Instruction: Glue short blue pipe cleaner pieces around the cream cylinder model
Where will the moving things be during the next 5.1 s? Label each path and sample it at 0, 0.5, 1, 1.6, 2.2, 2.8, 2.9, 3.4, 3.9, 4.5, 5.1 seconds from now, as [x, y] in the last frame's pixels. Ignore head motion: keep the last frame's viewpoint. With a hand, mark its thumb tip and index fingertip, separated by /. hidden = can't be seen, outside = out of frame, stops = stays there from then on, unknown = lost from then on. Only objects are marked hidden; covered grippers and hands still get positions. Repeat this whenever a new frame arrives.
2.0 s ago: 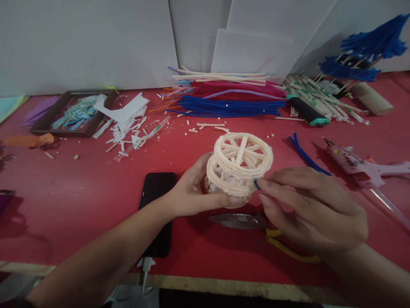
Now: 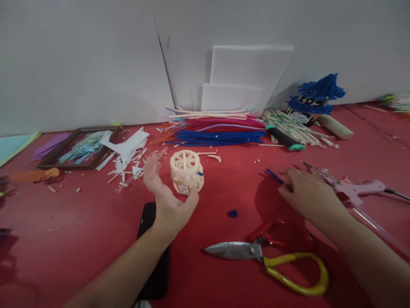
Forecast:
short blue pipe cleaner piece: hidden hidden [229, 181] [229, 181] [235, 188] [241, 194] [241, 196] [239, 208] [250, 192] [234, 199] [239, 203]
pair of blue pipe cleaners: [276, 176] [246, 200] [228, 206] [221, 174] [219, 174] [217, 174] [216, 174] [214, 174] [213, 175] [214, 183] [213, 183]
left hand: [194, 186]/[162, 157] [222, 222]/[232, 219] [232, 209]/[241, 210] [224, 179]/[226, 190] [227, 185]/[226, 192] [229, 182]/[224, 196] [228, 182]/[224, 196] [226, 180]/[227, 194] [227, 177]/[235, 182] [237, 189]/[237, 191] [237, 191]/[239, 196]
right hand: [285, 181]/[278, 178] [263, 194]/[250, 193] [250, 199]/[234, 201] [266, 170]/[260, 167] unknown

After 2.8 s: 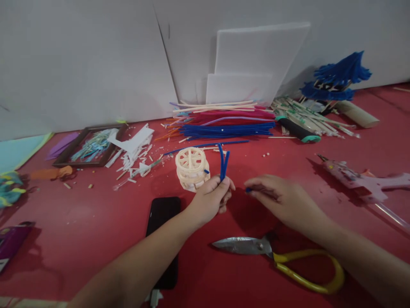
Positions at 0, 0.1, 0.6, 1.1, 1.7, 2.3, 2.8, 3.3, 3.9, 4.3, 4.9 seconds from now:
short blue pipe cleaner piece: [249, 189] [249, 191] [247, 204] [259, 188] [242, 195] [247, 199] [247, 205] hidden hidden hidden hidden
pair of blue pipe cleaners: [223, 169] [222, 170] [219, 169] [218, 170] [221, 177] [221, 177] [231, 181] [236, 184] [234, 184] [232, 184] [236, 184]
left hand: [236, 177]/[231, 191] [235, 177]/[231, 191] [233, 175]/[234, 189] [233, 172]/[242, 177] [245, 184]/[245, 186] [244, 186]/[246, 192] [257, 202]/[248, 194] [264, 211]/[247, 196] [262, 209]/[244, 199] [262, 210]/[242, 197] [262, 203]/[247, 201]
right hand: [252, 191]/[243, 190] [252, 192]/[241, 191] [253, 204]/[241, 207] [256, 190]/[248, 186] [254, 196]/[243, 200] [252, 201]/[247, 202] [249, 206]/[246, 212] [250, 204]/[251, 217] [249, 208]/[246, 215] [249, 209]/[247, 215] [251, 207]/[258, 222]

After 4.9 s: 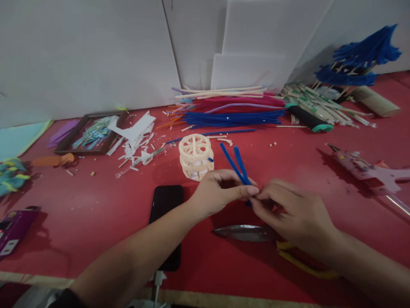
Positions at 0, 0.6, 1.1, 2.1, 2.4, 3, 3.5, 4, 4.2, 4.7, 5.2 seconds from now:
pair of blue pipe cleaners: [241, 171] [249, 169] [238, 161] [242, 164] [249, 167] [244, 164] [242, 166] [243, 166] [247, 165] [244, 165] [243, 167]
left hand: [269, 190]/[252, 188] [270, 190]/[252, 182] [259, 180]/[245, 182] [264, 184]/[247, 185] [266, 191]/[249, 189] [264, 186]/[250, 189] [263, 187]/[251, 188] [263, 191]/[253, 190] [266, 193]/[254, 192] [264, 190]/[251, 191] [265, 191]/[250, 189]
right hand: [255, 194]/[262, 209] [259, 191]/[264, 203] [260, 189]/[250, 191] [256, 188]/[256, 186] [255, 189]/[257, 191] [260, 193]/[254, 194] [260, 195]/[251, 197] [259, 195]/[250, 194] [260, 196]/[251, 199] [261, 198]/[251, 200] [261, 196]/[255, 202]

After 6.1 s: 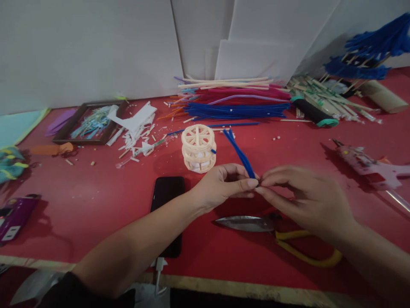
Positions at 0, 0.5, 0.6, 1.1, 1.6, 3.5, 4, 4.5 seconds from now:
pair of blue pipe cleaners: [243, 158] [236, 160] [239, 156] [243, 147] [245, 150] [264, 165] [268, 170] [270, 172]
scissors with yellow and red handles: [274, 226] [274, 226] [274, 226] [274, 226] [274, 226] hidden [331, 230] hidden
left hand: [269, 184]/[250, 183] [272, 185]/[256, 180] [272, 185]/[248, 172] [258, 176]/[261, 172] [264, 177]/[258, 170] [255, 198]/[266, 187] [258, 204]/[269, 192] [260, 208]/[272, 196]
right hand: [260, 185]/[260, 189] [259, 186]/[255, 191] [258, 183]/[257, 190] [252, 176]/[252, 185] [257, 179]/[259, 185] unknown

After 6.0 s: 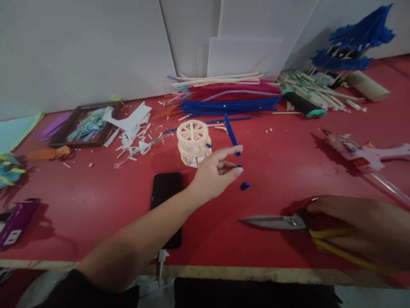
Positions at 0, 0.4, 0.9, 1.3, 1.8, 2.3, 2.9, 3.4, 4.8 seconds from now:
short blue pipe cleaner piece: hidden hidden hidden [259, 167] [246, 172] [251, 168] [257, 164] [257, 164] [253, 171]
pair of blue pipe cleaners: [232, 135] [234, 135] [238, 133] [241, 140] [237, 138] [240, 140] [242, 141] [240, 139] [251, 147]
short blue pipe cleaner bits: [239, 166] [242, 170] [245, 175] [257, 168] [245, 172] [244, 171] [244, 171] hidden hidden
left hand: [241, 172]/[243, 149] [243, 177]/[244, 149] [244, 179]/[251, 151] [244, 172]/[248, 159] [233, 167]/[245, 155] [243, 164]/[248, 160] [249, 169]/[248, 160] [250, 169]/[248, 157] [248, 176]/[251, 172]

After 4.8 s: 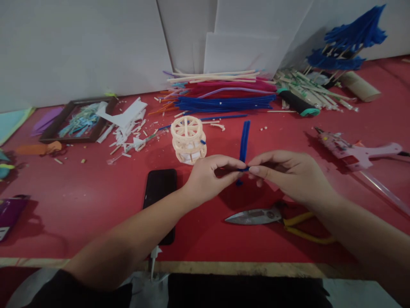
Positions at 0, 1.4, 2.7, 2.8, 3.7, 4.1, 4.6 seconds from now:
pair of blue pipe cleaners: [244, 145] [237, 156] [229, 155] [229, 155] [224, 162] [227, 166] [226, 155]
left hand: [241, 173]/[244, 170] [257, 180]/[236, 171] [256, 177]/[240, 165] [255, 177]/[241, 166] [257, 180]/[245, 175] [260, 185]/[249, 177] [255, 171]/[243, 161]
right hand: [247, 168]/[246, 170] [248, 174]/[245, 180] [248, 177]/[239, 174] [248, 178]/[238, 172] [243, 180]/[246, 181] [243, 180]/[246, 188] [246, 172]/[245, 179]

